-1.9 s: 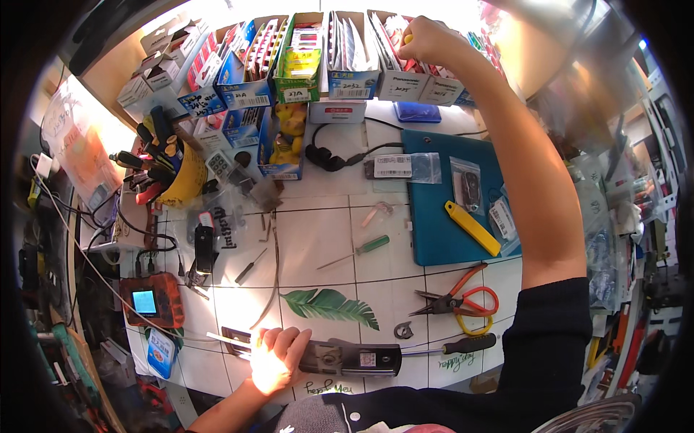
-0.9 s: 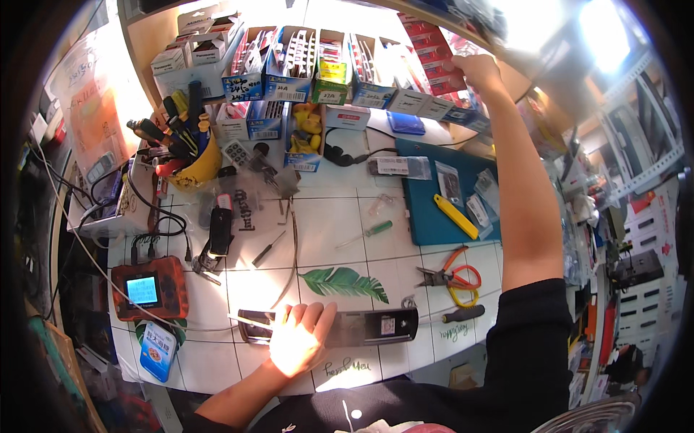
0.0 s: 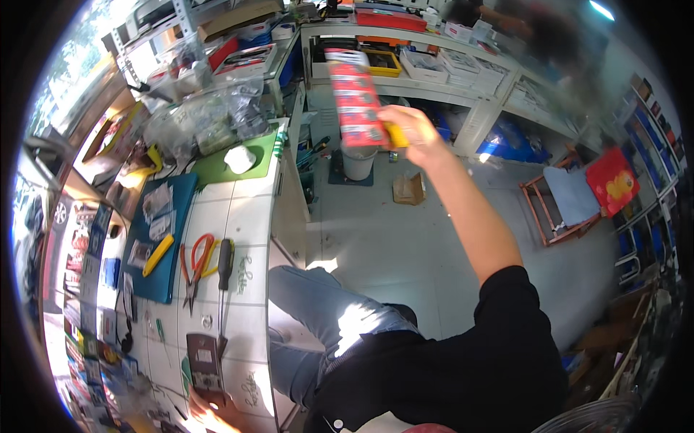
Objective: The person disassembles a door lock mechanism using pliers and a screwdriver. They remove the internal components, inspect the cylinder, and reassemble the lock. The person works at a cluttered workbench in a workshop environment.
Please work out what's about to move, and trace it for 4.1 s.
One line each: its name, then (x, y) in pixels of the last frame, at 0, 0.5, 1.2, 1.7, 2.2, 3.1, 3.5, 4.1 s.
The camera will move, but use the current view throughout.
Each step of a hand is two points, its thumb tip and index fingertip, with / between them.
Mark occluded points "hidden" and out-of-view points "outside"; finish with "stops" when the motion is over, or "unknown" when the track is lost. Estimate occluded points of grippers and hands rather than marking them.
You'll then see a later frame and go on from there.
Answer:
dark metal door lock plate with handle: (208, 379) (158, 336) (292, 117) (423, 85) (442, 67) (494, 69) (482, 60) (501, 127)
red card of button batteries: (355, 100) (371, 61) (517, 57) (528, 40) (513, 34) (464, 40) hidden hidden
small yellow-handled tool: (396, 134) (390, 91) (529, 79) (539, 59) (525, 40) (468, 42) hidden hidden
silver metal lock bracket: (208, 382) hidden hidden (423, 84) (442, 67) (493, 69) (479, 59) (492, 117)
left hand: (216, 394)/(185, 384) (188, 367)/(154, 357) (288, 135)/(265, 105) (423, 94)/(415, 75) (444, 74)/(435, 58) (503, 73)/(487, 62) (490, 68)/(475, 53) (506, 130)/(488, 126)
right hand: (379, 113)/(374, 118) (382, 71)/(380, 74) (525, 67)/(524, 67) (534, 49)/(532, 49) (520, 39)/(519, 37) (470, 40)/(464, 38) (496, 23)/(488, 22) (473, 92)/(458, 95)

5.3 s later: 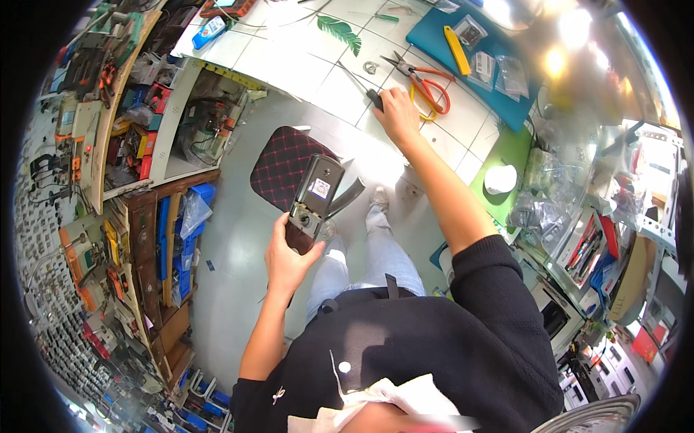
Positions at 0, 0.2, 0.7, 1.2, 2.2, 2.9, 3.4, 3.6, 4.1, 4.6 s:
dark metal door lock plate with handle: (304, 223) (297, 224) (307, 231) (305, 202) outside outside outside outside stops
small green-handled screwdriver: (380, 16) (380, 16) hidden hidden hidden hidden outside outside outside outside
silver metal lock bracket: (305, 220) (297, 222) (307, 230) (308, 194) outside outside outside outside stops
left hand: (322, 243)/(289, 213) (314, 244)/(280, 216) (327, 248)/(289, 229) (322, 219)/(285, 194) outside outside outside outside outside outside
right hand: (376, 110)/(381, 98) (411, 91)/(414, 85) (380, 26)/(377, 19) (388, 50)/(389, 52) outside outside outside outside outside outside

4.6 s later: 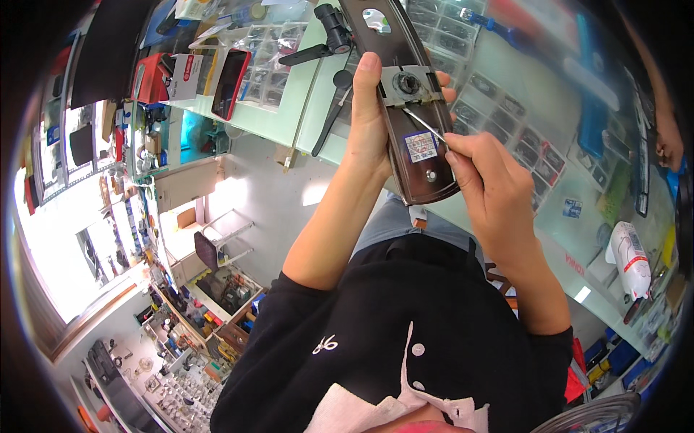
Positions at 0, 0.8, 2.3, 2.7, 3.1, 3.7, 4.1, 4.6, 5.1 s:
dark metal door lock plate with handle: (403, 74) (407, 72) (414, 92) (418, 102) (406, 104) (449, 128) (449, 131) (439, 116) (477, 155)
small green-handled screwdriver: (436, 134) (466, 129) (444, 155) (453, 169) (488, 180) (502, 177) (504, 167) (511, 167) (517, 167)
silver metal lock bracket: (409, 84) (411, 80) (423, 102) (426, 116) (413, 116) (459, 147) (460, 147) (430, 145) (451, 181)
left hand: (352, 48)/(425, 54) (352, 46)/(426, 54) (355, 70)/(445, 82) (365, 83)/(438, 87) (344, 86)/(434, 84) (388, 106)/(472, 107) (404, 112)/(466, 102) (414, 97)/(461, 106) (472, 132)/(483, 165)
right hand: (445, 154)/(448, 143) (474, 141)/(476, 134) (466, 190)/(455, 162) (483, 189)/(472, 171) (501, 212)/(500, 184) (505, 189)/(501, 167) (509, 187)/(507, 166) (564, 199)/(556, 182) (522, 172)/(538, 170)

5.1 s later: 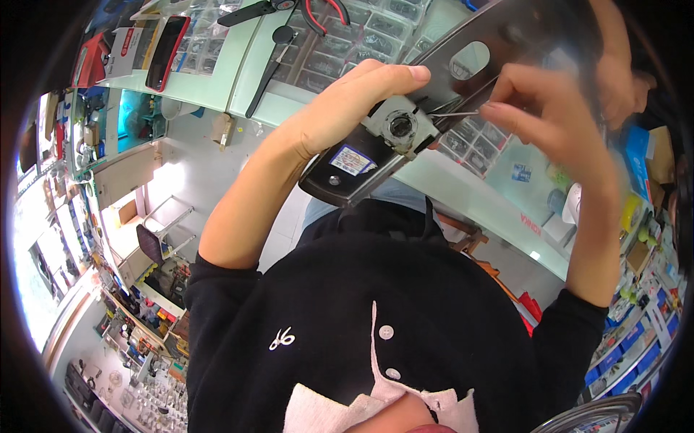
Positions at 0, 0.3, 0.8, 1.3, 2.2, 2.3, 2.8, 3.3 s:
dark metal door lock plate with handle: (430, 100) (430, 116) (432, 110) (436, 114) (402, 77) (407, 70) (428, 60) (444, 62)
small green-handled screwdriver: (475, 113) (463, 132) (489, 143) (485, 133) (520, 149) (508, 146) (465, 136) hidden
left hand: (426, 72)/(436, 112) (427, 86)/(419, 120) (434, 85)/(415, 100) (442, 88)/(414, 101) (394, 49)/(427, 70) (395, 42)/(432, 62) (386, 17)/(444, 41) (409, 34)/(455, 53)
right hand: (481, 116)/(498, 116) (471, 130)/(497, 132) (493, 143)/(514, 147) (484, 141)/(500, 131) (504, 153)/(522, 141) (488, 154)/(501, 134) (413, 154)/(473, 90) (431, 157)/(483, 99)

